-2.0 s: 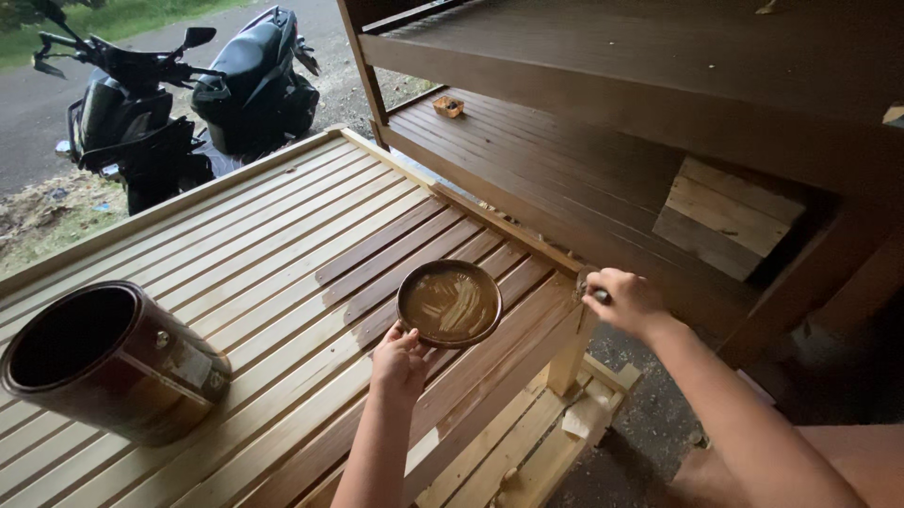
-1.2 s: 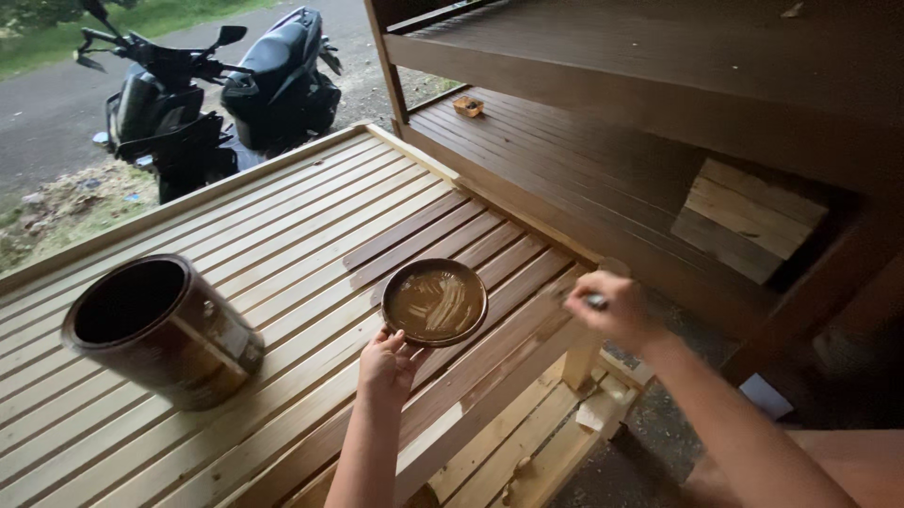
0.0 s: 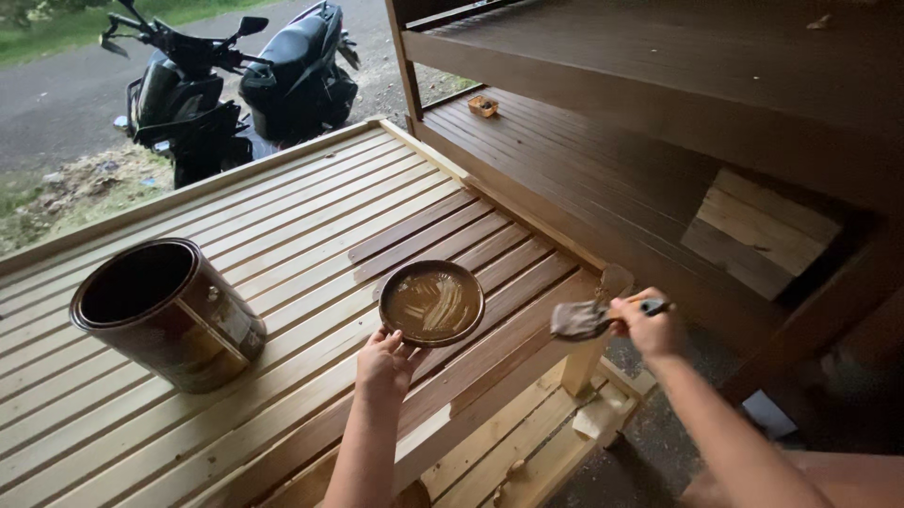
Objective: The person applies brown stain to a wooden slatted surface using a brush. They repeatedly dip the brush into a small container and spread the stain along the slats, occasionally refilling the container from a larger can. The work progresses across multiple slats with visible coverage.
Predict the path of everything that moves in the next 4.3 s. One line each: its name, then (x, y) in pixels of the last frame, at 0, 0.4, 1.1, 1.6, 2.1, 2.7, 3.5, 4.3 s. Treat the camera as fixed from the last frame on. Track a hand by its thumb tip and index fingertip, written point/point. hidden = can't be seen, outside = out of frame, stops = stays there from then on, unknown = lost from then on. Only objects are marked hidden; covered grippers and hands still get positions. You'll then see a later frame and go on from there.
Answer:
round paint can lid: (432, 303) (425, 305) (367, 352) (345, 358) (332, 356) (322, 370) (300, 381) (279, 400)
paintbrush with orange and black handle: (607, 315) (585, 321) (403, 455) (533, 351) (408, 451) (547, 360) (441, 439) (350, 502)
left hand: (395, 334)/(398, 316) (390, 335)/(391, 318) (323, 383)/(330, 366) (303, 392)/(310, 372) (290, 392)/(298, 372) (278, 405)/(286, 385) (254, 424)/(259, 401) (231, 441)/(240, 417)
right hand: (618, 299)/(624, 305) (578, 326)/(583, 327) (410, 458)/(418, 466) (525, 354)/(533, 358) (421, 446)/(424, 452) (561, 351)/(564, 356) (445, 433)/(449, 440) (356, 494)/(363, 502)

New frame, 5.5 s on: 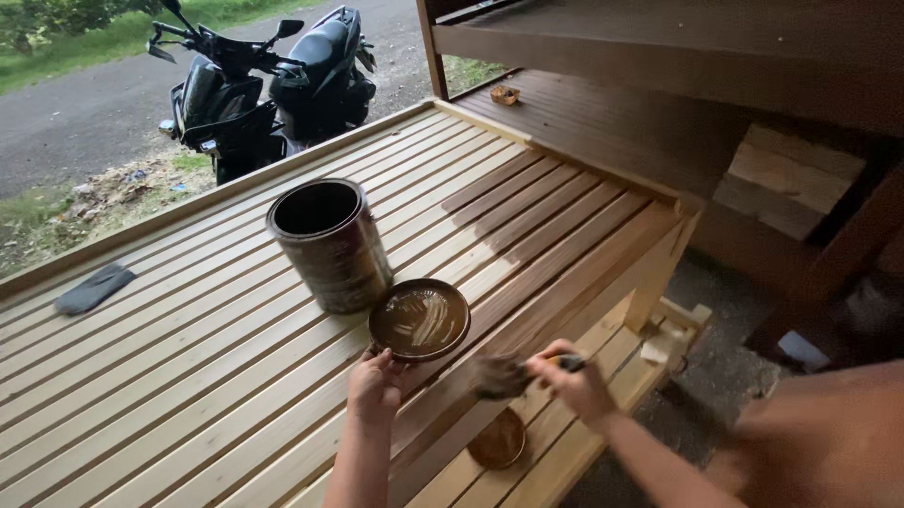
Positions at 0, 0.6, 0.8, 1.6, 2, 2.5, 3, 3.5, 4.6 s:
round paint can lid: (420, 319) (465, 280) (473, 273) (437, 298) (391, 333) (336, 351) (284, 322) (245, 301) (247, 278)
paintbrush with orange and black handle: (524, 371) (671, 250) (689, 233) (605, 297) (492, 394) (420, 411) (413, 196) (348, 205) (360, 212)
left hand: (388, 347)/(389, 330) (437, 310)/(439, 297) (443, 302)/(446, 289) (405, 330)/(409, 317) (356, 366)/(358, 350) (302, 389)/(304, 370) (252, 365)/(254, 342) (215, 348)/(212, 328) (213, 320)/(213, 302)
right hand: (533, 360)/(538, 364) (677, 237)/(679, 242) (690, 217)/(694, 220) (589, 314)/(599, 310) (471, 418)/(485, 414) (377, 432)/(389, 427) (433, 164)/(431, 172) (336, 198)/(343, 187) (358, 190)/(367, 195)

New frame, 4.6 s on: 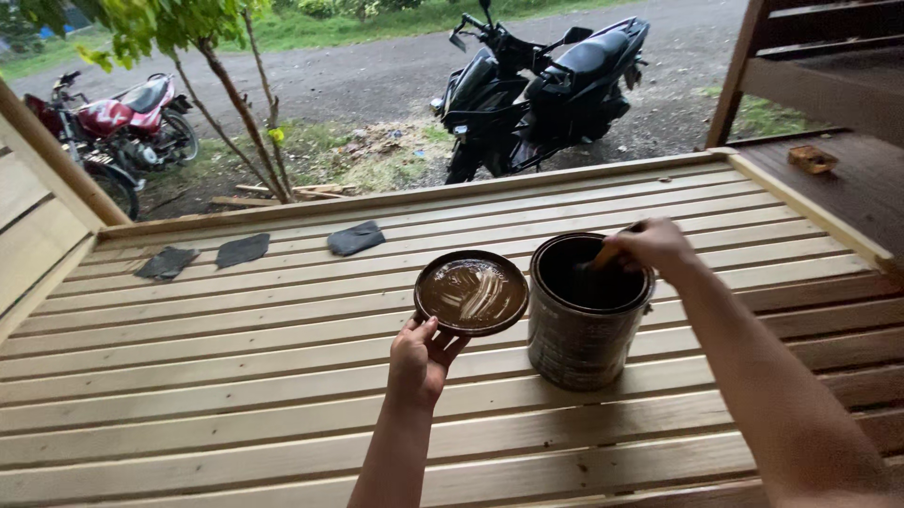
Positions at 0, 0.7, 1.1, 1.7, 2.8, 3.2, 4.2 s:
round paint can lid: (472, 292) (551, 262) (543, 274) (541, 287) (490, 279) (496, 268) (535, 270)
paintbrush with orange and black handle: (599, 262) (614, 206) (592, 235) (607, 229) (591, 260) (652, 227) (582, 228)
left hand: (431, 319)/(435, 300) (509, 280)/(517, 268) (501, 292)/(509, 282) (500, 300)/(508, 290) (450, 305)/(457, 284) (458, 291)/(464, 277) (493, 291)/(500, 280)
right hand: (609, 239)/(615, 246) (670, 158)/(673, 173) (605, 201)/(630, 194) (605, 205)/(627, 187) (582, 256)/(588, 260) (695, 189)/(693, 202) (599, 192)/(612, 188)

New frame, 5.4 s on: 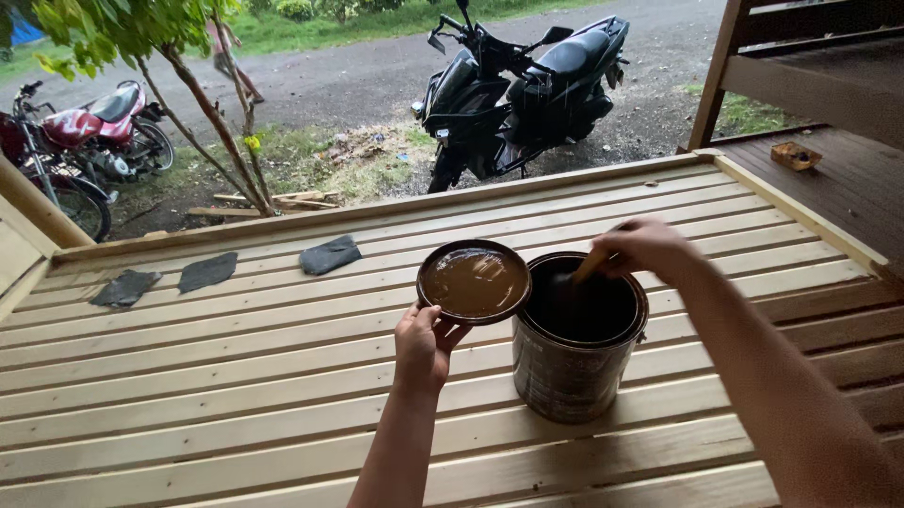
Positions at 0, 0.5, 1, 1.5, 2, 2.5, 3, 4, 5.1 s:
round paint can lid: (475, 282) (492, 277) (505, 281) (512, 282) (480, 284) (474, 289) (484, 284) (512, 287) (528, 307)
paintbrush with orange and black handle: (583, 270) (612, 206) (563, 222) (568, 221) (618, 254) (572, 290) (621, 219) (581, 221) (586, 252)
left hand: (434, 308)/(441, 291) (451, 300)/(458, 283) (458, 307)/(467, 290) (463, 307)/(473, 292) (437, 311)/(447, 293) (431, 313)/(440, 295) (439, 307)/(448, 291) (463, 309)/(474, 296) (472, 327)/(482, 313)
right hand: (598, 239)/(599, 247) (662, 151)/(656, 168) (594, 185)/(597, 182) (600, 188)/(600, 186) (622, 221)/(622, 229) (564, 303)/(570, 295) (656, 174)/(655, 186) (629, 178)/(621, 185) (635, 216)/(630, 214)

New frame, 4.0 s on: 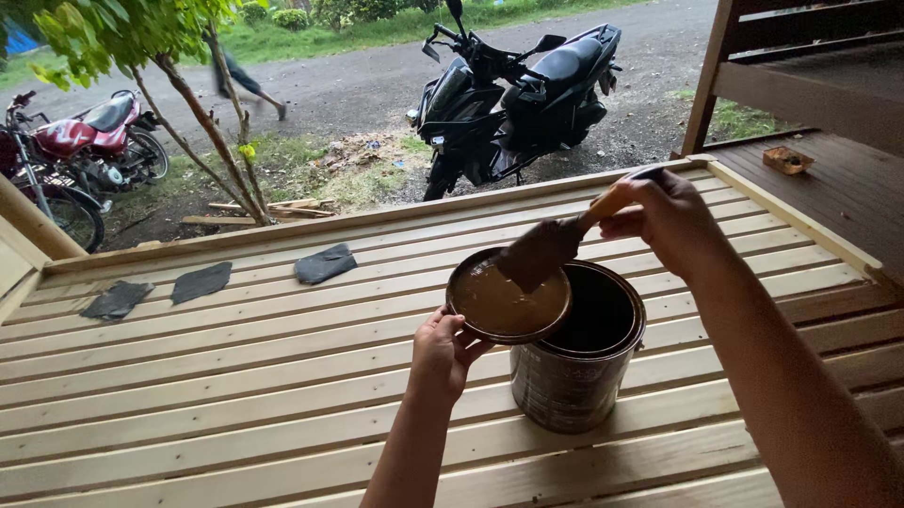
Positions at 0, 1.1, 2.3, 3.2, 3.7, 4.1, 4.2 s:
round paint can lid: (508, 295) (525, 315) (481, 410) (541, 425) (555, 429) stops
paintbrush with orange and black handle: (576, 229) (582, 260) (533, 367) (830, 416) (685, 465) (793, 449) (836, 433)
left hand: (459, 317)/(470, 304) (469, 336)/(478, 322) (435, 434)/(445, 414) (486, 448)/(496, 426) (503, 459)/(512, 439) stops
right hand: (623, 185)/(616, 192) (630, 224)/(625, 222) (578, 348)/(581, 345) outside/(891, 420) (714, 438)/(717, 460) (809, 411)/(827, 430) (845, 404)/(857, 421)

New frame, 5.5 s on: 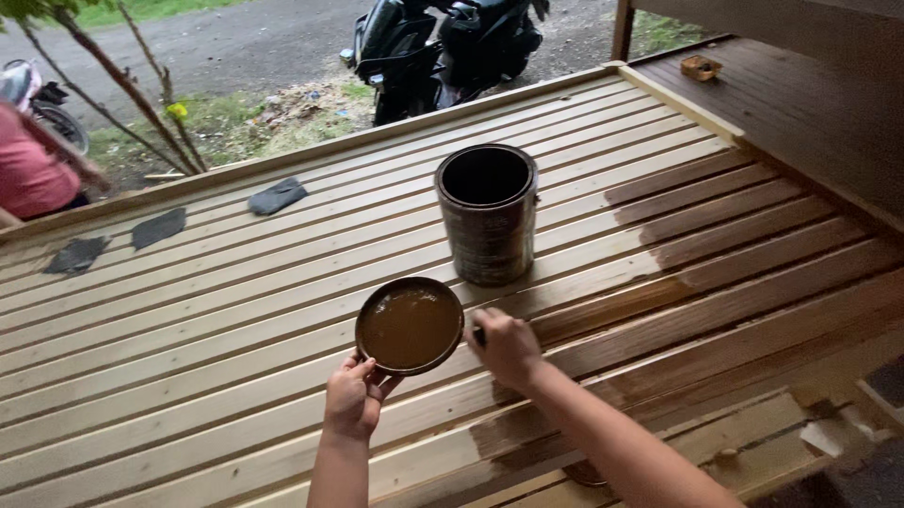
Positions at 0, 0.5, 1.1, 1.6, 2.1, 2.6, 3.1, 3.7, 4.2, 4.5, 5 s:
round paint can lid: (410, 325) (403, 326) (382, 337) (335, 341) (405, 331) (375, 348) (309, 362) (339, 353) (313, 360) (335, 357) (343, 351)
paintbrush with orange and black handle: (480, 334) (541, 324) (505, 330) (422, 369) (621, 319) (531, 359) (394, 397) (533, 320) (399, 409) (518, 387) (543, 368)
left hand: (369, 359)/(377, 341) (363, 361)/(369, 343) (340, 375)/(347, 352) (293, 383)/(302, 361) (364, 369)/(371, 353) (334, 388)/(340, 364) (263, 405)/(274, 380) (294, 392)/(303, 371) (268, 403)/(279, 381) (290, 396)/(301, 373) (298, 388)/(309, 366)
right hand: (468, 328)/(480, 325) (545, 291)/(556, 305) (484, 336)/(501, 326) (425, 336)/(431, 345) (626, 284)/(637, 295) (499, 369)/(502, 366) (391, 376)/(396, 379) (512, 316)/(531, 312) (400, 384)/(407, 391) (525, 360)/(535, 371) (537, 367)/(556, 371)

